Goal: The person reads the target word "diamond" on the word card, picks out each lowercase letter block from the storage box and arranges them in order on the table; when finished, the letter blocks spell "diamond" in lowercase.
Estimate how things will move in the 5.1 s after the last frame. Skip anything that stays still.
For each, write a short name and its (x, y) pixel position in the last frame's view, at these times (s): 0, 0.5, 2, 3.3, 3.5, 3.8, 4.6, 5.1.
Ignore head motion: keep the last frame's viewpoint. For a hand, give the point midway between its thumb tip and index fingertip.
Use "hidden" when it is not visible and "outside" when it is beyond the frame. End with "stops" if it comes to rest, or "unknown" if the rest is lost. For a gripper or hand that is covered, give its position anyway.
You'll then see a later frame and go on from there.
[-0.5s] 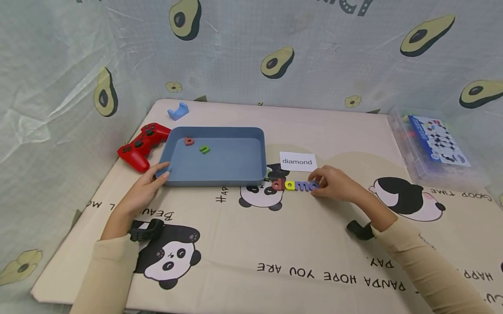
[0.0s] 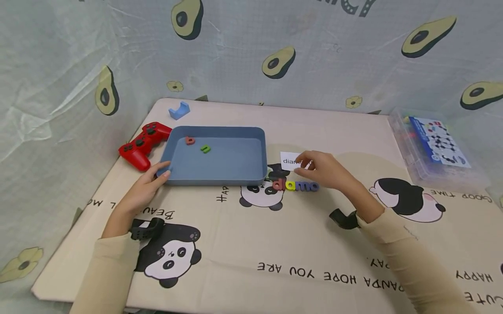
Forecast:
green letter n block: (206, 149) (206, 149) (204, 151) (211, 160) (212, 161) (213, 160) (227, 166) (274, 167)
right hand: (293, 168) (241, 159) (203, 156) (204, 164) (206, 165) (206, 163) (222, 167) (271, 168)

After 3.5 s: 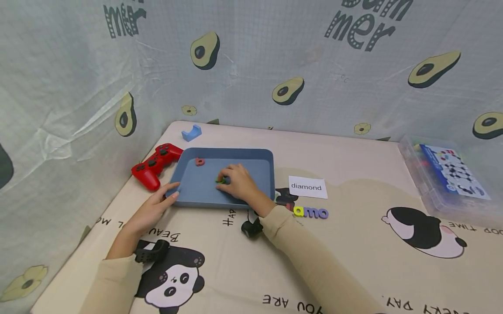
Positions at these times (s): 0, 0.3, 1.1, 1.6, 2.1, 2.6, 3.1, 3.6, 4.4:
green letter n block: (221, 181) (222, 180) (235, 186) (283, 189) (332, 206) (337, 212) (334, 212) stops
right hand: (215, 185) (214, 182) (231, 187) (279, 190) (327, 207) (332, 214) (329, 214) (327, 213) (278, 180)

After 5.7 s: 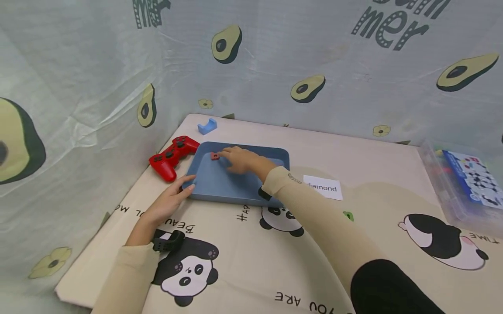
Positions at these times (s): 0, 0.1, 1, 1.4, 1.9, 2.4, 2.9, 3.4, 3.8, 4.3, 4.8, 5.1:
red letter d block: (215, 156) (215, 156) (218, 160) (226, 170) (233, 174) (233, 176) (235, 171) (269, 167) (325, 182) (356, 201) (362, 202) (361, 204)
right hand: (218, 162) (216, 162) (215, 167) (224, 174) (229, 175) (230, 177) (232, 173) (264, 172) (319, 187) (352, 204) (358, 205) (359, 205)

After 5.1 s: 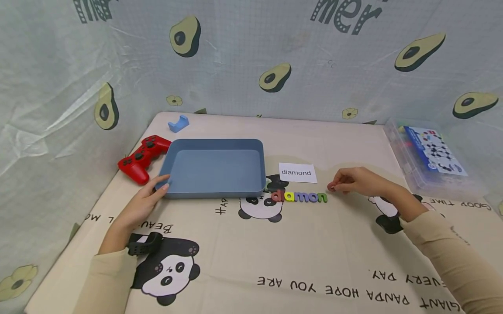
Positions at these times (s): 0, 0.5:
red letter d block: (332, 188) (333, 198)

